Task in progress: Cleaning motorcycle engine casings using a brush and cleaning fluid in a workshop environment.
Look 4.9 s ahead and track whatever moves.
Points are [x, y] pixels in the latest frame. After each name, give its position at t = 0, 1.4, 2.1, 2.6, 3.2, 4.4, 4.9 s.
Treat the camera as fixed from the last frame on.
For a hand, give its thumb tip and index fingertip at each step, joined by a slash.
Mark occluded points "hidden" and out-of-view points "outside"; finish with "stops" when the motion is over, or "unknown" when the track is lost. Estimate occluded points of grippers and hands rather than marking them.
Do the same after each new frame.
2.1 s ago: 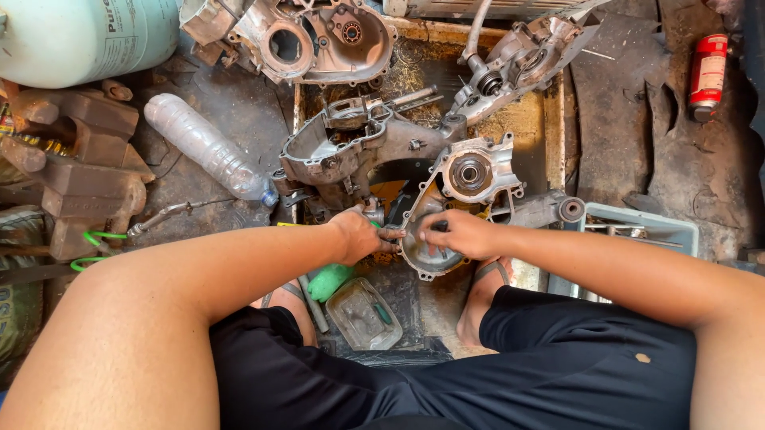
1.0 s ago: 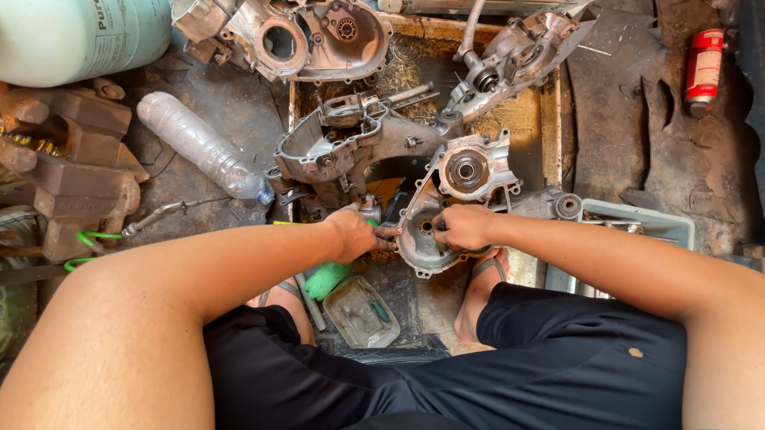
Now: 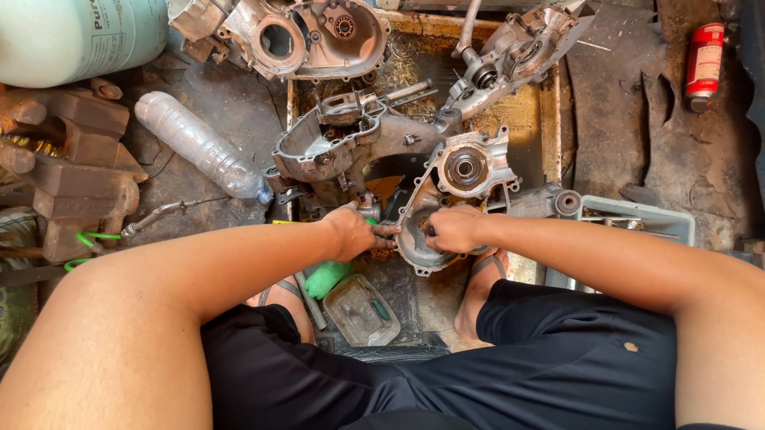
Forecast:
small cleaning brush with yellowish bristles: [429, 231] [433, 221] [430, 216] [429, 223] [427, 251] [427, 233] [438, 231]
right hand: [427, 239]/[442, 246] [441, 243]/[442, 239] [433, 236]/[439, 229] [437, 238]/[435, 236] [440, 268]/[436, 260] [444, 250]/[434, 244] [434, 243]/[435, 247]

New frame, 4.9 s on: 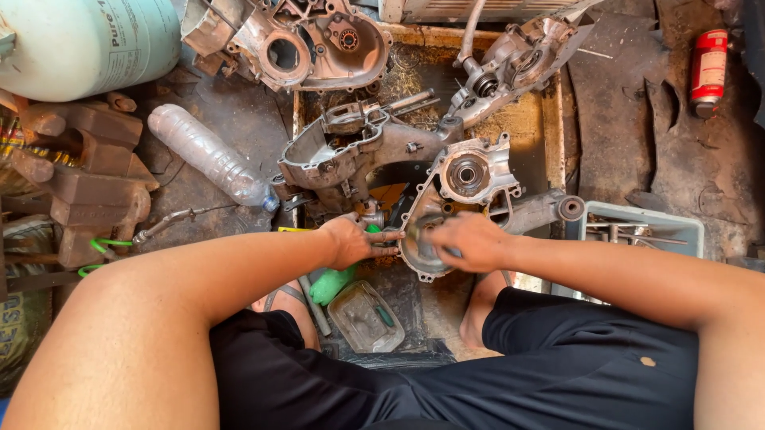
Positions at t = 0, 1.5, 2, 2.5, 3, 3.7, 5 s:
right hand: [436, 248]/[437, 253] [434, 248]/[436, 240] [436, 251]/[434, 244] [433, 245]/[433, 235] [431, 249]/[434, 250] [426, 241]/[429, 238] [430, 241]/[431, 241]

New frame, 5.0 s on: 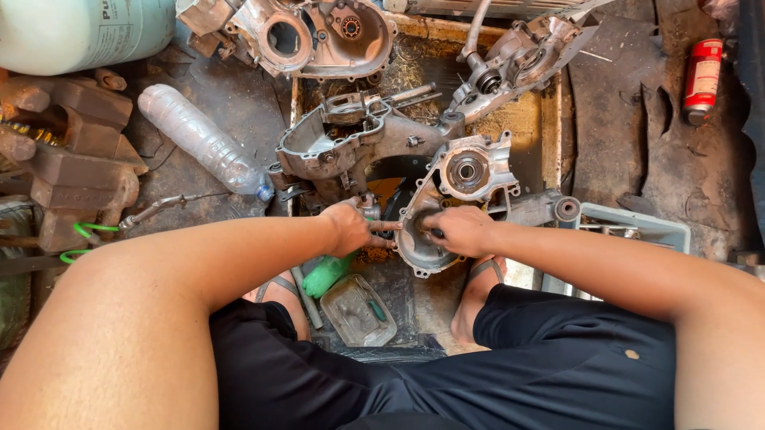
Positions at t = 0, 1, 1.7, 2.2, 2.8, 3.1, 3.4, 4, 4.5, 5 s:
right hand: [429, 235]/[429, 235] [428, 235]/[434, 236] [426, 229]/[433, 237] [415, 224]/[431, 233] [422, 226]/[435, 240] [421, 221]/[424, 233] [420, 238]/[427, 251] [436, 222]/[454, 222] [440, 232]/[450, 231] [444, 238]/[459, 238]

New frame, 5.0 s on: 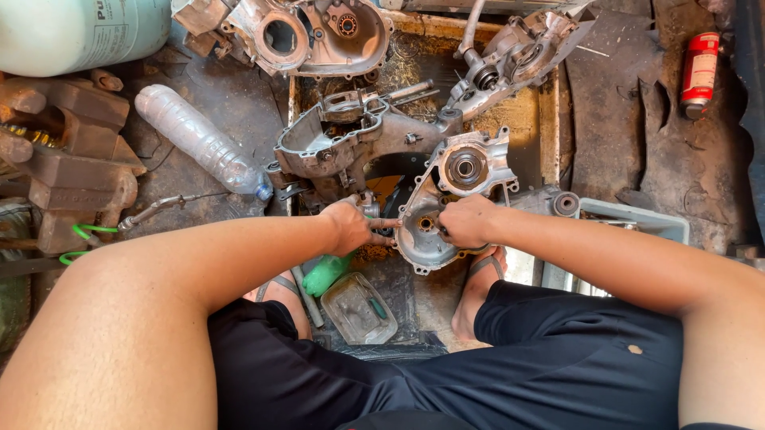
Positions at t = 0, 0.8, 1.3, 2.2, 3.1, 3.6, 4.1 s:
small cleaning brush with yellowish bristles: [443, 229] hidden hidden hidden [426, 225] [428, 223] [431, 229]
right hand: [444, 235]/[459, 235] [430, 235]/[444, 232] [425, 232]/[440, 234] [423, 234]/[437, 236] [421, 232]/[441, 231] [426, 226]/[447, 228] [424, 231]/[437, 233]

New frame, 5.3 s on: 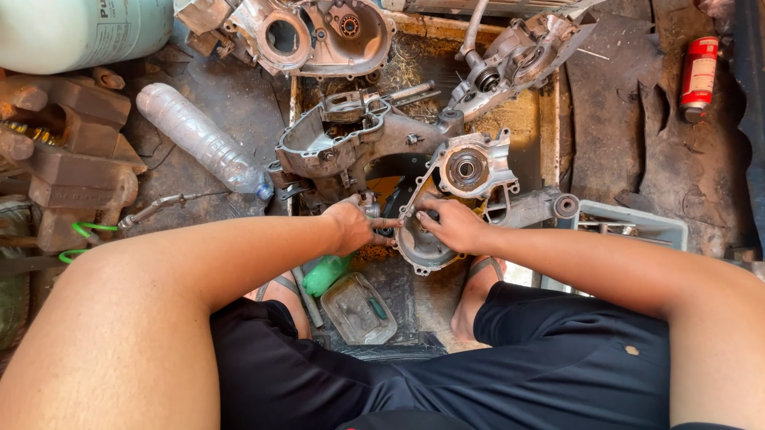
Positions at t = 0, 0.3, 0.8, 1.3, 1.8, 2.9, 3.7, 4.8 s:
small cleaning brush with yellowish bristles: [432, 217] [430, 240] [433, 227] [441, 227] hidden [437, 214] [429, 220] hidden
right hand: [419, 210]/[418, 213] [419, 230]/[425, 238] [428, 235]/[431, 238] [433, 228]/[441, 229] [443, 239]/[451, 242] [431, 249]/[441, 242] stops

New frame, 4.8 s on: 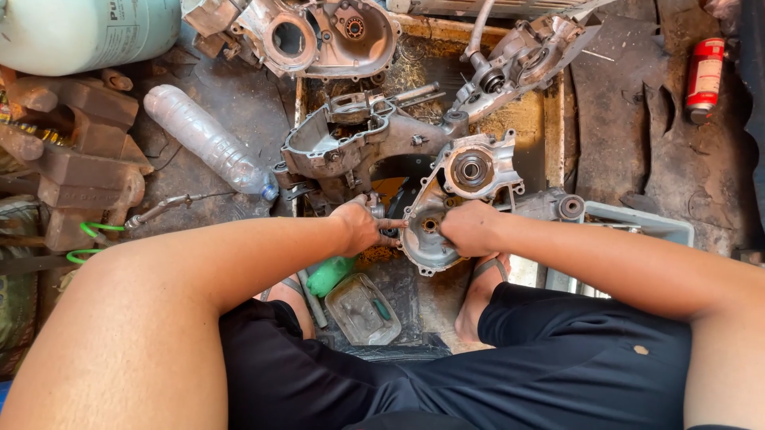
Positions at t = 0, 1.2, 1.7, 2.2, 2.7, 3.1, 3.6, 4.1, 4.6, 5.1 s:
small cleaning brush with yellowish bristles: hidden [432, 227] [423, 244] [435, 229] [425, 236] [420, 240] [438, 229] [449, 231] [456, 231] [448, 228]
right hand: [437, 245]/[449, 239] [439, 249]/[441, 245] [434, 260]/[437, 255] [443, 240]/[445, 227] [444, 259]/[436, 251] [446, 269]/[439, 257] [449, 251]/[449, 241] [450, 246]/[452, 234] [452, 242]/[457, 229] [443, 236]/[447, 224]

